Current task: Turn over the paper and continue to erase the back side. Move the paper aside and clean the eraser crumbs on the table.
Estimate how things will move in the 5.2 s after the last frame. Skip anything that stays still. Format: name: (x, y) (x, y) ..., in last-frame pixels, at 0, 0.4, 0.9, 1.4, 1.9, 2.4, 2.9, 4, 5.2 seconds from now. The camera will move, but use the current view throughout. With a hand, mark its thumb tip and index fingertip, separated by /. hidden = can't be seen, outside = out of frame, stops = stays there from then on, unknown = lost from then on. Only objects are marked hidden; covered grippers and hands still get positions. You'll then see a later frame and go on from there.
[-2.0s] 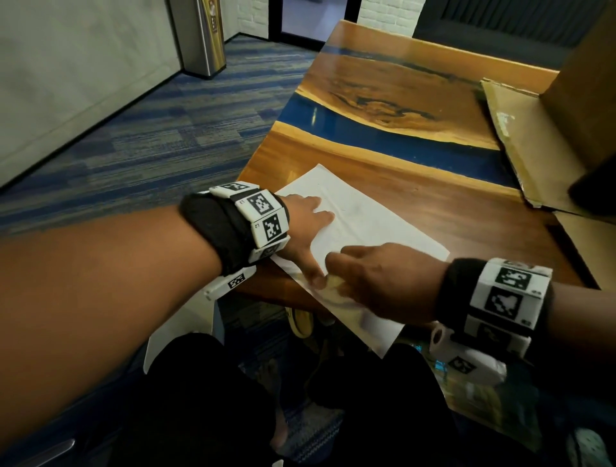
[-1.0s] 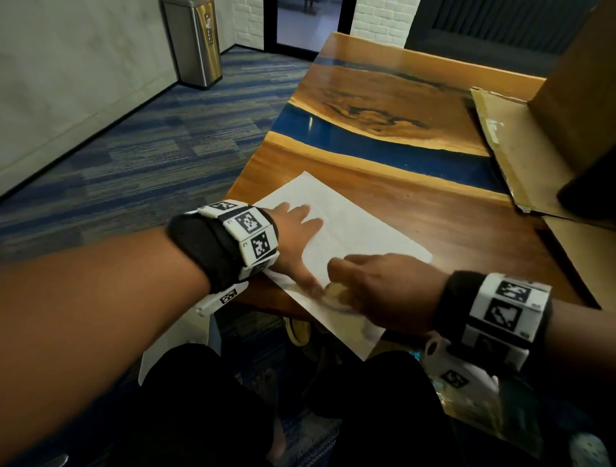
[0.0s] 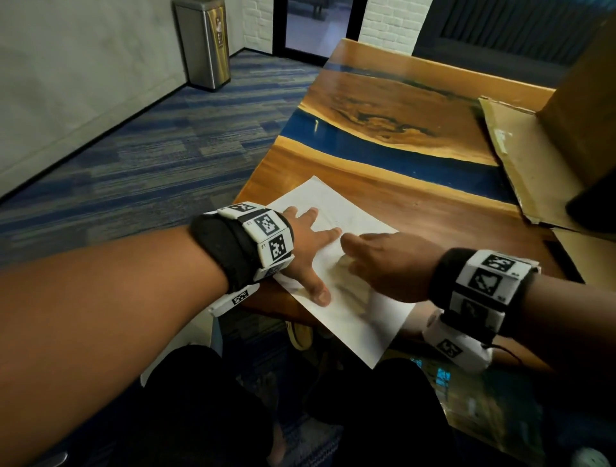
white paper sheet: (339, 267) (342, 267) (344, 270) (339, 267) (343, 263) (334, 262) (293, 251) (363, 145) (361, 147)
small white eraser: (346, 263) (352, 266) (354, 227) (346, 298) (386, 273) hidden hidden hidden hidden
left hand: (329, 300)/(338, 223) (329, 301)/(340, 224) (327, 302)/(338, 225) (324, 306)/(336, 227) (325, 296)/(333, 220) (308, 283)/(318, 229) (237, 232)/(201, 239) (286, 105)/(292, 108) (349, 244)/(352, 167)
right hand: (349, 265)/(351, 256) (357, 269)/(355, 260) (356, 227)/(361, 222) (356, 305)/(358, 296) (389, 273)/(397, 269) (433, 244)/(451, 252) (432, 245)/(441, 231) (443, 147)/(453, 124) (401, 177)/(405, 184)

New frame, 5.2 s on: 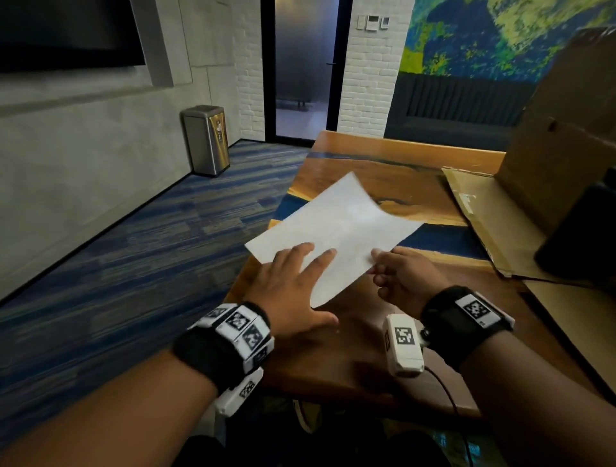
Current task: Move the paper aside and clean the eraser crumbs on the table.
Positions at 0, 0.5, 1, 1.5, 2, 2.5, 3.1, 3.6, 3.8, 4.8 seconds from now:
white paper sheet: (336, 233) (334, 248) (333, 234) (333, 232) (354, 255) (343, 230) (338, 233) stops
small white eraser: hidden (439, 320) (383, 241) (391, 242) stops
left hand: (336, 316)/(332, 248) (294, 268)/(305, 271) (303, 257)/(304, 253) (307, 278)/(280, 255) (344, 294)/(342, 277) (312, 266)/(311, 254) (324, 282)/(319, 280) (272, 335)/(253, 302) (294, 337)/(266, 304) (324, 319)/(323, 311)
right hand: (373, 253)/(377, 259) (434, 335)/(422, 323) (380, 240)/(385, 242) (399, 274)/(411, 265) (398, 281)/(398, 280) (356, 344)/(341, 308) (353, 285)/(345, 277) (397, 318)/(406, 293) (365, 349)/(385, 327) (345, 325)/(341, 304)

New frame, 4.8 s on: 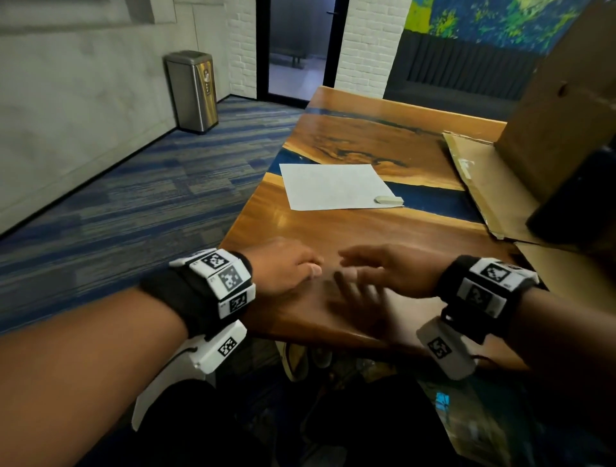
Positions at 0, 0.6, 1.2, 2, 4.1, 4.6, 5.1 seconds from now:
white plastic wastebasket: (171, 382) (171, 382) (171, 382) (171, 382) (187, 345) (186, 312) (167, 327)
left hand: (322, 267)/(320, 261) (318, 270)/(304, 257) (311, 266)/(290, 244) (347, 277)/(337, 264) (147, 364)/(148, 366) (141, 319)/(149, 329) (117, 322)/(126, 331)
right hand: (344, 272)/(339, 254) (346, 298)/(341, 288) (448, 255)/(475, 269) (370, 279)/(358, 261) (312, 316)/(337, 275) (293, 296)/(327, 275) (340, 303)/(369, 293)

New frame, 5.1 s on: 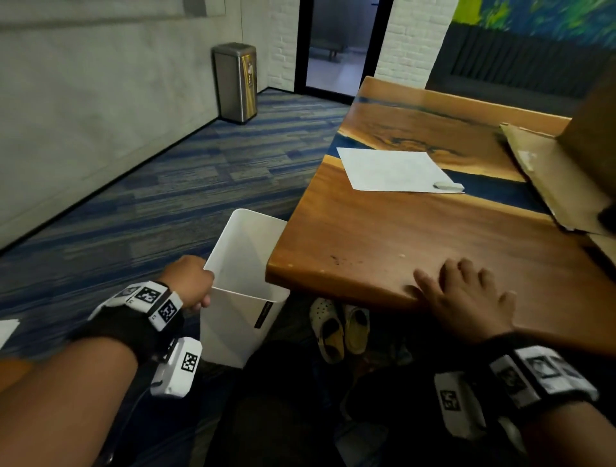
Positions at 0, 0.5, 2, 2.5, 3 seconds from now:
white plastic wastebasket: (243, 287) (241, 304) (232, 309) stops
left hand: (203, 277)/(210, 286) (202, 284)/(208, 295) (193, 288)/(198, 300) (183, 283)/(189, 292) (185, 293)/(194, 297)
right hand: (416, 272)/(438, 270) (243, 228)/(253, 210) (403, 273)/(428, 266) (303, 230)/(326, 200) (290, 268)/(290, 240)

